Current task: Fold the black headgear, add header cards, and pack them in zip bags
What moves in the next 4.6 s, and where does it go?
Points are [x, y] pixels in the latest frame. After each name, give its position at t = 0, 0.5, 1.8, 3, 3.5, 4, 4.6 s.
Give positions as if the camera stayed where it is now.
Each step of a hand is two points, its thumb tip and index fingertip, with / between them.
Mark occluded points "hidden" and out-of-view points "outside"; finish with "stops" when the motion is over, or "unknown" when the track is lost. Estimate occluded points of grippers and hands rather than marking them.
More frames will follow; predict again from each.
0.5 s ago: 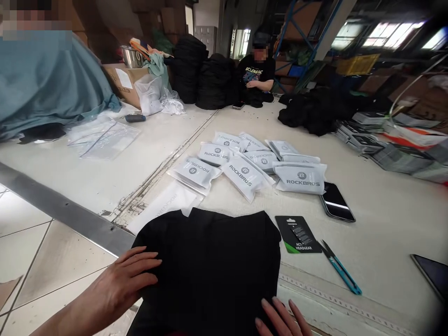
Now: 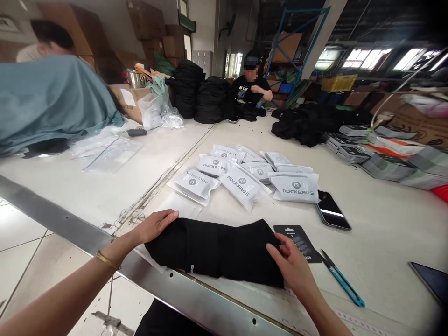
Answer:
black headgear: [217, 250] [220, 249] [248, 243] [245, 276] [225, 275] [236, 288] [236, 254]
left hand: [182, 212]/[181, 222] [169, 217]/[170, 222] [229, 233]/[219, 236] [229, 248]/[225, 238] [224, 261]/[223, 252] [237, 260]/[230, 247] [245, 262]/[242, 252]
right hand: [271, 242]/[274, 234] [267, 248]/[269, 230] [253, 255]/[256, 260] [260, 267]/[254, 262] [255, 268]/[245, 266] [246, 285]/[238, 265] [283, 241]/[286, 232]

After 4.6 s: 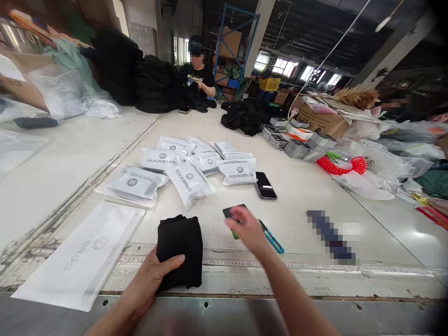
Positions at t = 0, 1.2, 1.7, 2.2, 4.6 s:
black and green header card: [237, 220] [183, 256] [183, 255] [182, 274] hidden
frosted ROCKBROS zip bag: [85, 252] [85, 252] [85, 252] [85, 252] [144, 238]
left hand: [187, 255]/[187, 246] [177, 244]/[178, 239] [179, 250]/[182, 239] [179, 262]/[183, 245] [146, 278]/[154, 233]
right hand: [224, 223]/[228, 214] [196, 243]/[195, 230] [193, 241]/[195, 241] [187, 256]/[193, 236] unknown

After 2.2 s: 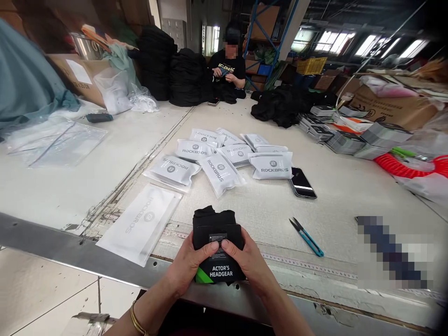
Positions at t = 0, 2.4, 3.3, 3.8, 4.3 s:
black headgear: [216, 238] hidden [213, 259] [220, 239] [215, 232]
black and green header card: [218, 254] hidden [209, 259] [217, 237] [215, 232]
frosted ROCKBROS zip bag: [142, 222] [186, 217] [191, 216] [204, 215] [209, 232]
left hand: [218, 242]/[218, 229] [187, 251]/[196, 214] [195, 249]/[212, 237] [191, 252]/[202, 245] [225, 279]/[230, 288]

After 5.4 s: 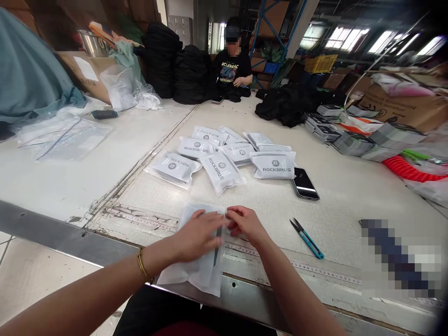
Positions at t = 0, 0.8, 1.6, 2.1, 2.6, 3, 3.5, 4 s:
black headgear: [203, 245] [198, 235] [202, 245] [200, 247] [203, 247] [230, 225] [223, 224] [214, 249]
black and green header card: [203, 245] [198, 235] [201, 246] [199, 247] [203, 249] [230, 225] [223, 224] [214, 249]
frosted ROCKBROS zip bag: [196, 250] [193, 239] [196, 248] [192, 246] [194, 248] [222, 225] [216, 226] [206, 253]
left hand: [221, 234]/[227, 219] [210, 194]/[209, 197] [218, 203]/[219, 204] [220, 203]/[219, 204] [219, 200]/[219, 198] [220, 267]/[214, 286] [223, 260]/[222, 284] [216, 282]/[214, 295]
right hand: [228, 210]/[228, 210] [217, 257]/[222, 265] [221, 244]/[224, 253] [224, 246]/[225, 255] [222, 248]/[227, 260] [248, 231]/[245, 241] [222, 261]/[223, 275] [249, 224]/[247, 230]

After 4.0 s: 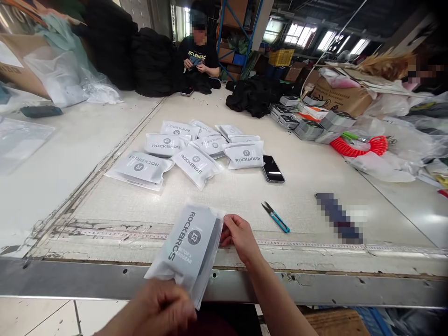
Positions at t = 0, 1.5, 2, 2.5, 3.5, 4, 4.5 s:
black headgear: [190, 247] [190, 250] [212, 229] [195, 227] [191, 230] [192, 227] [194, 227]
black and green header card: [190, 247] [183, 250] [203, 236] [188, 234] [196, 225] [194, 226] [193, 228]
frosted ROCKBROS zip bag: [186, 252] [173, 246] [150, 234] [125, 222] stops
right hand: [224, 216]/[223, 222] [183, 260]/[187, 231] [221, 226]/[224, 213] [201, 227]/[204, 213] [212, 235]/[215, 221] [204, 234]/[208, 224] [205, 233]/[213, 227]

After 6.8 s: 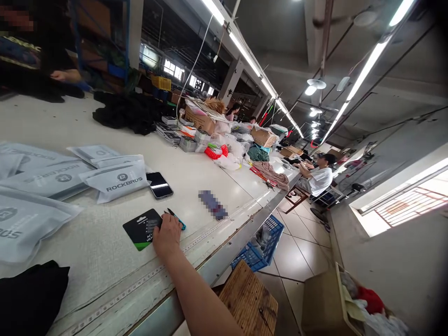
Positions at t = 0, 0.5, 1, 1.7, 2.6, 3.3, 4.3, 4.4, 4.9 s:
black headgear: [31, 299] [31, 299] outside outside outside outside outside outside outside
black and green header card: [143, 229] [140, 237] stops
right hand: [157, 228]/[160, 219] [103, 272]/[109, 251] [71, 294]/[77, 279] outside/[60, 296] [75, 248]/[80, 240] [126, 248]/[129, 234] [96, 260]/[105, 243] [95, 257]/[107, 238] [94, 240]/[97, 230]

